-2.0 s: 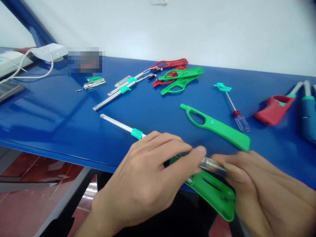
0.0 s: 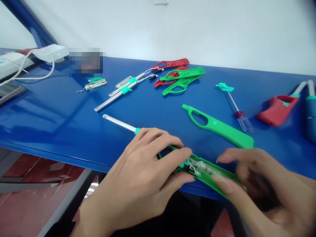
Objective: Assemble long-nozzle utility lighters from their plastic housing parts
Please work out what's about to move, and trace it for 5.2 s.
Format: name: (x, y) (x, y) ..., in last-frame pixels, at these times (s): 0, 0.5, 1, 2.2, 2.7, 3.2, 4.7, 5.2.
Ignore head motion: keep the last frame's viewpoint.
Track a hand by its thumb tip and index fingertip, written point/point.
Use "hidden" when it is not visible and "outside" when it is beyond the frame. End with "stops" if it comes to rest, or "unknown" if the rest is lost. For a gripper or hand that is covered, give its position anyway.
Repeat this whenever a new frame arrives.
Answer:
green lighter body with metal nozzle: (185, 165) (186, 166) (186, 167) (189, 163) (175, 154) (174, 154) (174, 156) (171, 156)
green housing cover half: (219, 127) (219, 127) (219, 127) (219, 127) (219, 130) (218, 134) (204, 152) (186, 156)
clear fuel tank: (213, 172) (210, 166) (219, 171) (217, 162) (217, 159) (214, 160) hidden hidden
left hand: (189, 168)/(192, 157) (190, 169)/(191, 157) (189, 168)/(192, 156) (189, 167)/(197, 155) (129, 141)/(137, 125) (141, 140)/(151, 137) (142, 143)/(152, 144) (141, 147)/(151, 124)
right hand: (213, 171)/(219, 161) (218, 175)/(216, 165) (224, 176)/(202, 167) (233, 166)/(220, 152) unknown

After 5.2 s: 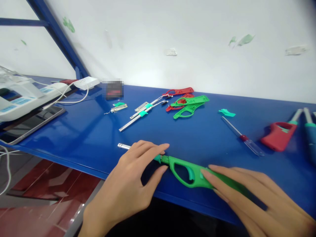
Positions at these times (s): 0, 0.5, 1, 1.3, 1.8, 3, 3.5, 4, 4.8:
green lighter body with metal nozzle: (189, 174) (189, 174) (189, 174) (190, 174) (190, 174) (192, 178) (194, 183) (199, 178) (202, 177)
green housing cover half: (200, 175) (200, 175) (199, 175) (200, 175) (200, 175) (206, 178) (207, 181) (219, 182) (220, 183)
left hand: (161, 165)/(170, 145) (162, 163)/(173, 156) (166, 167)/(178, 158) (168, 168)/(178, 158) (169, 168)/(180, 160) (187, 177)/(194, 174) (184, 173)/(195, 180) (184, 174)/(194, 179) (187, 170)/(201, 172)
right hand: (228, 204)/(206, 178) (216, 201)/(203, 173) (231, 200)/(205, 177) (229, 198)/(207, 177) (230, 197)/(206, 176) (223, 191)/(208, 174) (237, 204)/(217, 198) (222, 193)/(218, 165) (237, 200)/(223, 185)

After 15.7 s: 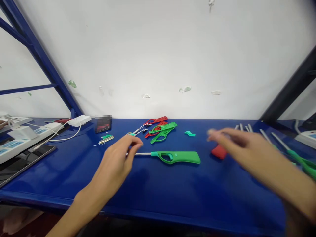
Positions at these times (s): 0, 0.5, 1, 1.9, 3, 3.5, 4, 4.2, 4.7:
green lighter body with metal nozzle: (170, 157) (171, 158) (172, 165) (183, 183) (182, 178) (172, 165) (151, 165) (148, 165) (147, 166)
green housing cover half: (180, 157) (181, 156) (181, 162) (191, 192) (187, 184) (175, 176) (161, 166) (158, 165) (156, 166)
screwdriver with clear and red handle: (206, 148) (200, 148) (196, 153) (212, 168) (209, 169) (212, 158) (191, 161) (189, 159) (184, 164)
left hand: (139, 145)/(140, 147) (141, 152)/(143, 156) (153, 161)/(156, 163) (176, 189)/(180, 193) (171, 186)/(178, 192) (158, 169)/(166, 172) (140, 154)/(146, 156) (135, 152)/(141, 154) (134, 154)/(140, 155)

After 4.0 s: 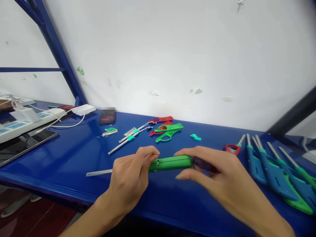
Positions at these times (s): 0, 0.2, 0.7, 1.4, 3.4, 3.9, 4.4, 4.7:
green lighter body with metal nozzle: (159, 165) (155, 163) (153, 164) (188, 186) (158, 174) stops
screwdriver with clear and red handle: (207, 166) (205, 164) (202, 169) (219, 200) hidden (250, 179) (241, 171) (240, 170)
left hand: (151, 152)/(157, 155) (147, 149)/(153, 152) (146, 151)/(152, 153) (181, 176)/(184, 182) (195, 184)/(206, 177) (194, 185)/(208, 177) (194, 184)/(207, 179) (191, 186)/(206, 178)
right hand: (176, 169)/(176, 159) (172, 168)/(173, 160) (175, 164)/(170, 161) (216, 190)/(190, 175) unknown

